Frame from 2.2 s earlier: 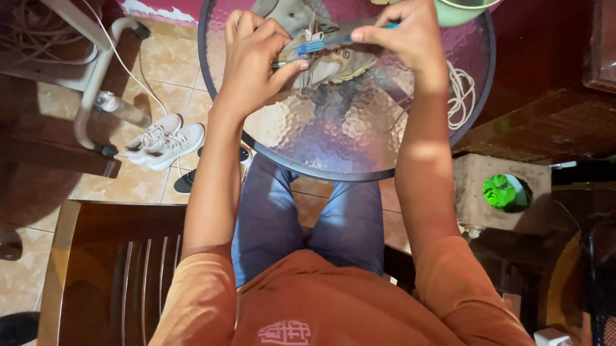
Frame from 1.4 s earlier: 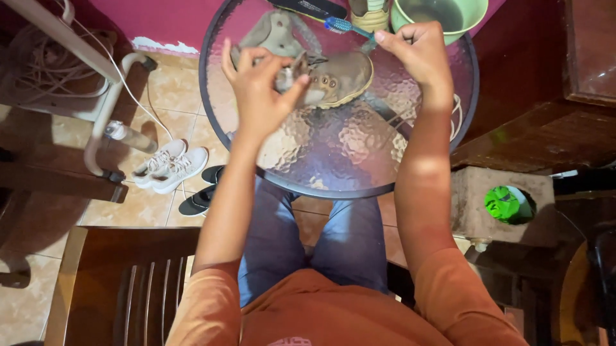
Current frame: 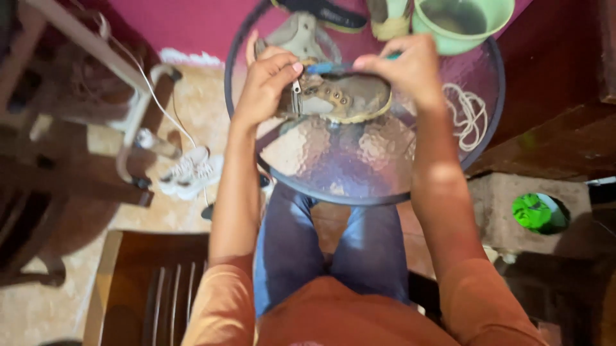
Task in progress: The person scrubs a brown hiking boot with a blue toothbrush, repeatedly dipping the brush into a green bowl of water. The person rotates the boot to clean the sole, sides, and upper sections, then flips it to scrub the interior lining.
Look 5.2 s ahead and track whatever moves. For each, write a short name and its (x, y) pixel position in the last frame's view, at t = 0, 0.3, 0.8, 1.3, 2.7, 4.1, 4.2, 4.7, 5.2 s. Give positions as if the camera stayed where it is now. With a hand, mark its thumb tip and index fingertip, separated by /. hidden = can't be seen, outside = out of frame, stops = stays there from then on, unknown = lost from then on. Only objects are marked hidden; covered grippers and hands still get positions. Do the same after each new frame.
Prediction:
brown hiking boot with side zipper: (327, 91) (315, 85) (322, 65) (323, 63) (329, 68) (336, 64) stops
blue toothbrush: (350, 65) (345, 64) (343, 70) (340, 62) (363, 41) (358, 44) (351, 41) (359, 38) (357, 53)
left hand: (300, 64)/(302, 77) (301, 42)/(306, 55) (316, 21)/(305, 46) (315, 26)/(296, 46) (312, 46)/(316, 34) (319, 51)/(324, 22) (318, 48)/(323, 19) (322, 57)/(326, 12) (322, 53)/(322, 2)
right hand: (354, 60)/(373, 66) (348, 64)/(365, 69) (348, 66)/(372, 74) (341, 61)/(380, 75) (371, 38)/(390, 55) (365, 41)/(388, 59) (359, 39)/(396, 59) (369, 35)/(394, 56) (365, 54)/(404, 68)

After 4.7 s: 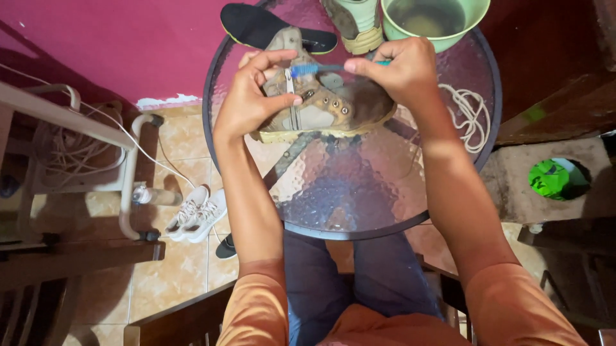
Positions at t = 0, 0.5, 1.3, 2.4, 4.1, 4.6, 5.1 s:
brown hiking boot with side zipper: (320, 100) (318, 100) (309, 74) (302, 70) (323, 99) (323, 106) (322, 113)
blue toothbrush: (337, 67) (339, 84) (309, 67) (316, 73) (346, 95) (348, 92) (350, 90)
left hand: (302, 100)/(295, 53) (301, 96)/(288, 45) (274, 55)/(272, 31) (263, 48)/(234, 16) (301, 72)/(297, 66) unknown
right hand: (347, 62)/(380, 77) (347, 82)/(394, 90) (328, 82)/(342, 104) (334, 85)/(354, 103) (353, 85)/(375, 95) unknown

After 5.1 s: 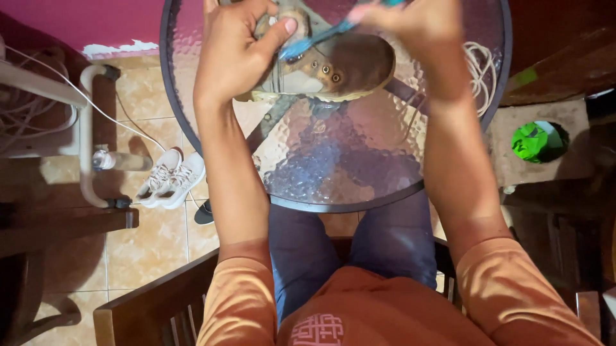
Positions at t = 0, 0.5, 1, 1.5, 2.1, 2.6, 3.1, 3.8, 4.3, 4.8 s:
brown hiking boot with side zipper: (312, 63) (309, 61) (308, 54) (310, 54) (310, 54) (309, 49) (306, 51) (309, 42) (308, 46) (305, 47)
blue toothbrush: (345, 34) (348, 31) (336, 30) (336, 31) (348, 22) (330, 40) (322, 45) (344, 22) (326, 47) (313, 53)
left hand: (291, 21)/(276, 37) (293, 22)/(274, 32) (290, 13)/(276, 22) (292, 13)/(276, 27) (289, 14)/(271, 29) (284, 10)/(272, 14) (282, 7)/(271, 9) (287, 1)/(275, 10) (291, 7)/(277, 15) (291, 3)/(272, 20)

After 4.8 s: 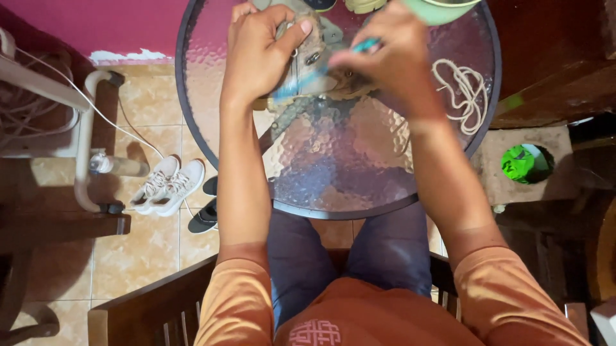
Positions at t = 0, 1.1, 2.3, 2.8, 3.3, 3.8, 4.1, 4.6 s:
brown hiking boot with side zipper: (318, 63) (322, 64) (317, 75) stops
blue toothbrush: (324, 69) (377, 37) (353, 48) (367, 39) (349, 55) (353, 47) (347, 47) (356, 47)
left hand: (307, 24)/(288, 38) (311, 43)/(292, 43) (307, 60)/(294, 44) (308, 65)/(299, 51) (306, 67)/(299, 53) (302, 62)/(306, 33) (298, 61)/(307, 35) (298, 52)/(305, 32)
right hand: (328, 60)/(357, 46) (373, 31)/(397, 30) (355, 36)/(380, 33) (362, 32)/(385, 25) (349, 49)/(371, 36) (363, 33)/(383, 29) (355, 35)/(377, 35) (363, 43)/(384, 47)

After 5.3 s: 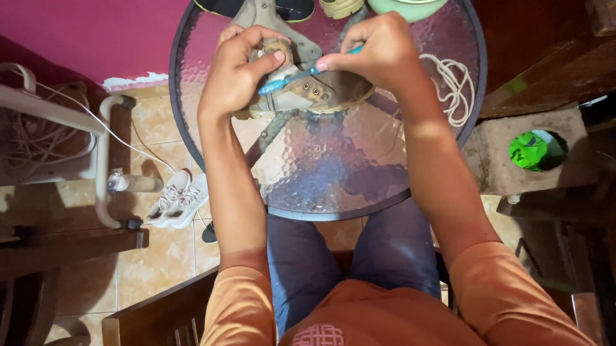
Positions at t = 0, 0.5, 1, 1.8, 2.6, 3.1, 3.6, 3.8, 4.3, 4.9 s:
blue toothbrush: (312, 71) (345, 50) (335, 61) (319, 71) (312, 74) (343, 51) (337, 53) (329, 65) (322, 80) (318, 79)
left hand: (279, 55)/(284, 38) (279, 56)/(282, 41) (278, 62)/(281, 47) (281, 65)/(284, 48) (282, 63)/(284, 45) (282, 65)/(283, 48) (282, 70)/(287, 57) (284, 73)/(287, 59) (282, 70)/(286, 57) (282, 67)/(285, 53)
right hand: (321, 58)/(344, 56) (347, 48)/(369, 46) (336, 55)/(358, 44) (323, 59)/(347, 43) (318, 59)/(341, 44) (342, 43)/(369, 37) (335, 48)/(355, 39) (330, 56)/(352, 45) (329, 65)/(350, 49) (322, 65)/(347, 50)

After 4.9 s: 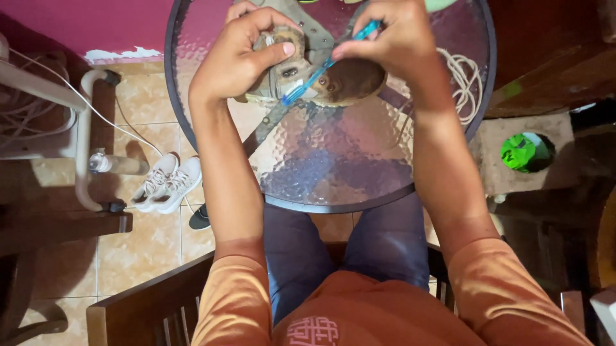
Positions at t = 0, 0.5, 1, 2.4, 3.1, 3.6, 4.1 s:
blue toothbrush: (328, 64) (350, 46) (365, 49) (372, 49) (349, 44) (346, 40) (329, 59)
left hand: (293, 48)/(297, 32) (289, 41)/(292, 24) (291, 47)/(293, 33) (300, 61)/(295, 32) (293, 73)/(315, 47) (298, 58)/(311, 40) (296, 56)/(305, 42)
right hand: (334, 49)/(362, 35) (356, 37)/(384, 28) (361, 46)/(387, 37) (373, 37)/(399, 27) (349, 35)/(375, 22) (346, 33)/(371, 24) (329, 52)/(355, 39)

